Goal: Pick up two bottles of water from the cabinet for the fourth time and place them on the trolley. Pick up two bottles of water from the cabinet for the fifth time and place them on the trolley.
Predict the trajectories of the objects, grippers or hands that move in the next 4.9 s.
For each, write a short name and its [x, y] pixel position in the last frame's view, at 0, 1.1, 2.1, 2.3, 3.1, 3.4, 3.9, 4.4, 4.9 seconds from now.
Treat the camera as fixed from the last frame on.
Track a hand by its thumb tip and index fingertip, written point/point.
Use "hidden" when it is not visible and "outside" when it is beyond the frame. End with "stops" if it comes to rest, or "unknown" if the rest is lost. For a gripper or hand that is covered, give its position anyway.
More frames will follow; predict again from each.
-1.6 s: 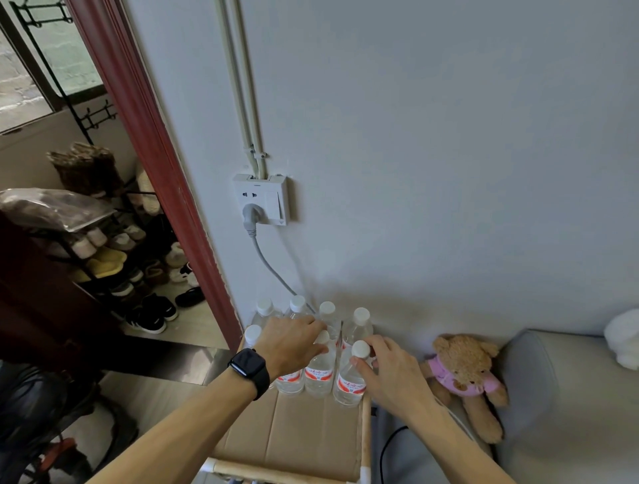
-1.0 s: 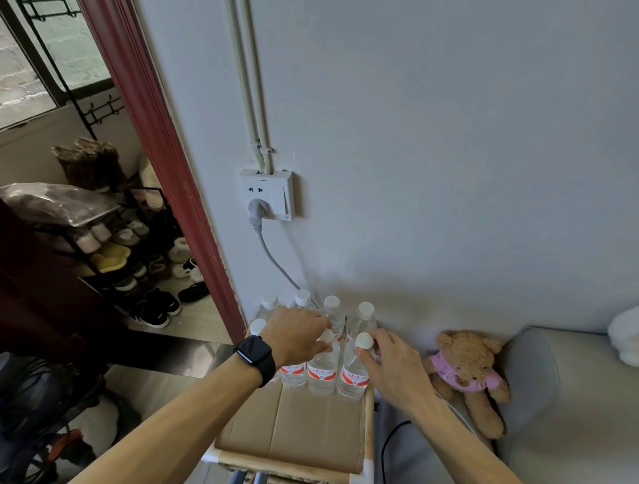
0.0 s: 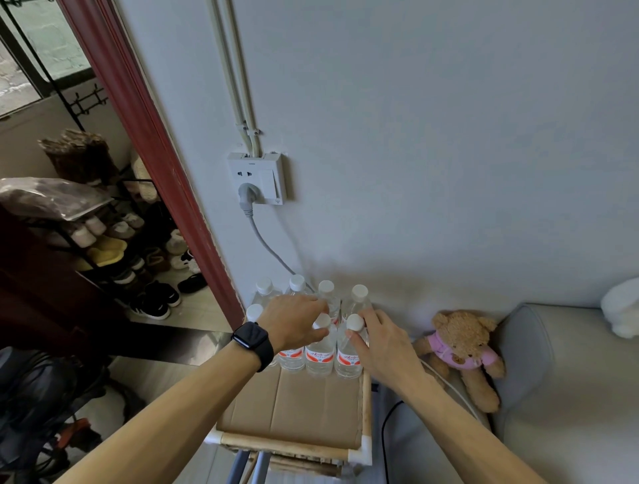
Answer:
white-capped water bottle with red label: [349, 349] [355, 353] [321, 407] hidden hidden hidden hidden hidden hidden
left hand: [332, 321]/[328, 305] [330, 324]/[325, 308] outside outside unknown
right hand: [350, 328]/[358, 320] [351, 339]/[354, 316] outside outside unknown

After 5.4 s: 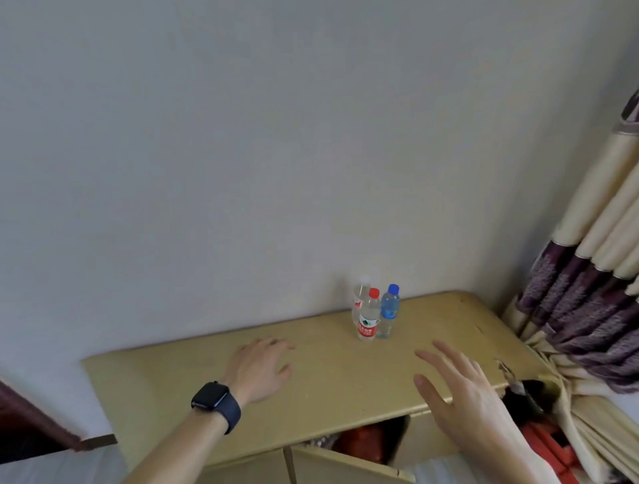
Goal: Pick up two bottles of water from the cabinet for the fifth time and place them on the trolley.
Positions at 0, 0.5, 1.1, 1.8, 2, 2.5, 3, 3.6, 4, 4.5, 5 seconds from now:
white-capped water bottle with red label: [359, 301] [359, 301] [354, 299] [317, 358] [317, 356] [324, 361] [399, 411] hidden hidden hidden hidden
red-capped water bottle: [369, 316] [369, 316] [367, 317] [370, 359] [366, 364] [378, 377] outside hidden hidden hidden hidden
left hand: [293, 361]/[297, 341] [336, 315]/[335, 308] [366, 287]/[363, 288] [316, 329]/[319, 331] [314, 329]/[314, 321] [321, 337]/[319, 329] [404, 399]/[395, 388] unknown
right hand: [417, 382]/[413, 354] [387, 314]/[386, 303] [367, 299]/[368, 296] [364, 336]/[375, 337] [363, 328]/[374, 334] [379, 351]/[391, 359] [493, 475]/outside unknown

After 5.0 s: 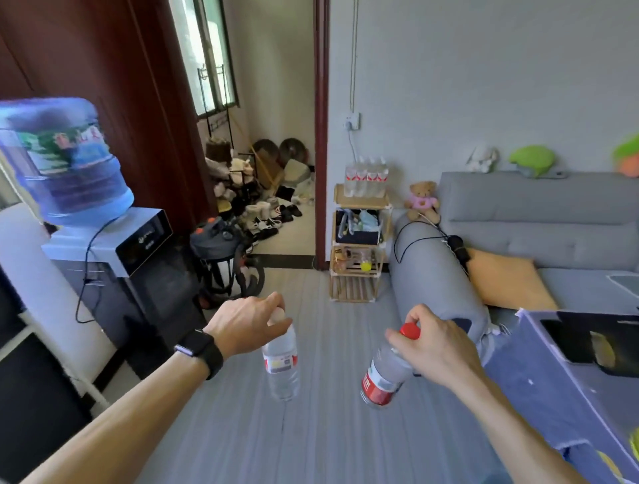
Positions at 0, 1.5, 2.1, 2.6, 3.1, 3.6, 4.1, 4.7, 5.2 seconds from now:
white-capped water bottle with red label: [281, 358] [346, 171] [347, 175] [347, 173] [347, 172] [348, 172] [350, 170] [351, 172] [350, 178]
red-capped water bottle: [387, 370] [373, 169] [357, 168] [357, 169] [360, 171] [361, 170] [359, 169] [361, 176] [361, 174]
left hand: [290, 316]/[279, 309] [348, 159]/[342, 159] [354, 164]/[352, 163] [352, 163]/[349, 163] [352, 164]/[351, 164] [351, 166]/[350, 164] [353, 166]/[351, 161] [357, 173]/[351, 166] [354, 179]/[348, 177]
right hand: [389, 327]/[413, 331] [372, 159]/[380, 160] [355, 156]/[362, 162] [357, 163]/[361, 164] [361, 165]/[366, 166] [361, 164]/[366, 166] [359, 163]/[363, 164] [361, 175]/[364, 171] [357, 174]/[363, 169]

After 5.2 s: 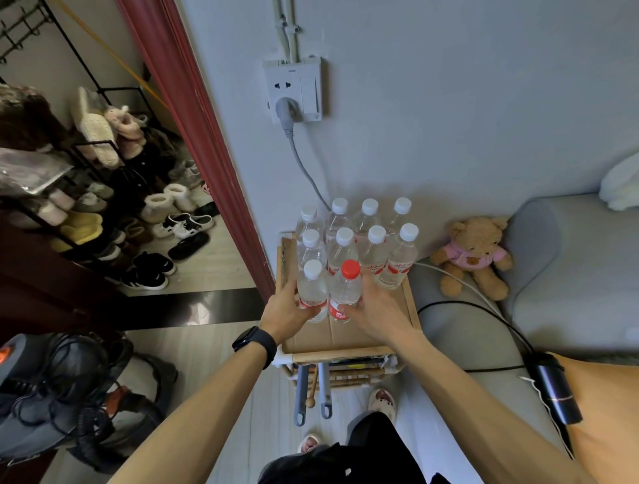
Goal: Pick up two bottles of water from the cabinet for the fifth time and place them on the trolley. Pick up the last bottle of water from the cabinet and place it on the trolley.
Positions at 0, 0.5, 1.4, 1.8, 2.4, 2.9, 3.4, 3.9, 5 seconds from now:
left hand: [325, 306]/[306, 280] [323, 308]/[303, 280] outside unknown
right hand: [334, 300]/[349, 264] [333, 308]/[350, 266] outside unknown

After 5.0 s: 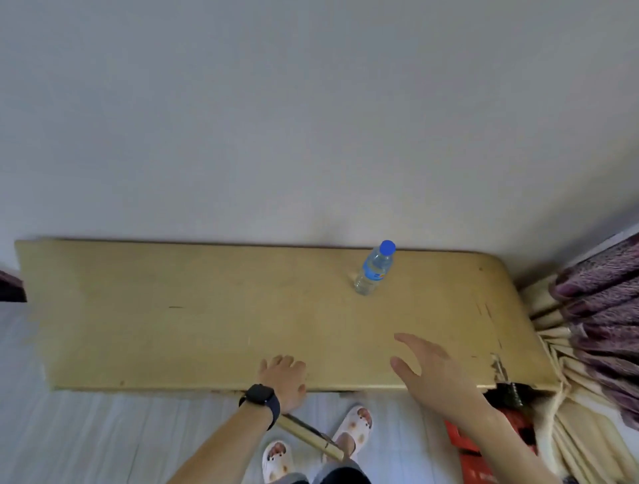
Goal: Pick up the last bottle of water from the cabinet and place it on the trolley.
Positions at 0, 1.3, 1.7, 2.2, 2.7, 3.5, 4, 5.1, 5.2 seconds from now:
blue-capped water bottle: [374, 268] [399, 370] outside hidden hidden hidden hidden hidden hidden
left hand: [302, 380]/[301, 362] [307, 335]/[311, 327] [416, 393]/[425, 384] unknown
right hand: [392, 359]/[394, 333] [421, 375]/[432, 381] outside unknown

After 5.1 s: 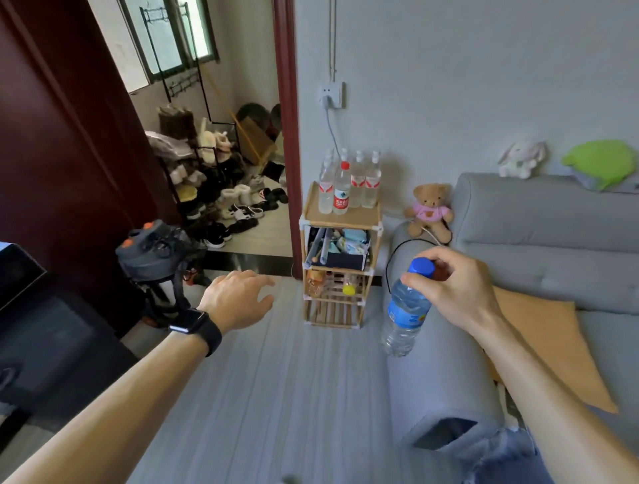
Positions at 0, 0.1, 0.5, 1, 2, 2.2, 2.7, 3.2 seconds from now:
blue-capped water bottle: [407, 310] [399, 281] [379, 213] [370, 178] [356, 172] stops
left hand: [274, 292]/[275, 279] [282, 272]/[283, 263] [310, 218]/[311, 217] [332, 160]/[335, 153] [346, 158]/[343, 150] stops
right hand: [401, 277]/[414, 273] [397, 254]/[405, 249] [384, 201]/[388, 194] [370, 176]/[374, 169] [352, 161]/[364, 169] [352, 163]/[361, 169] [355, 163]/[364, 167] [366, 160]/[367, 170]

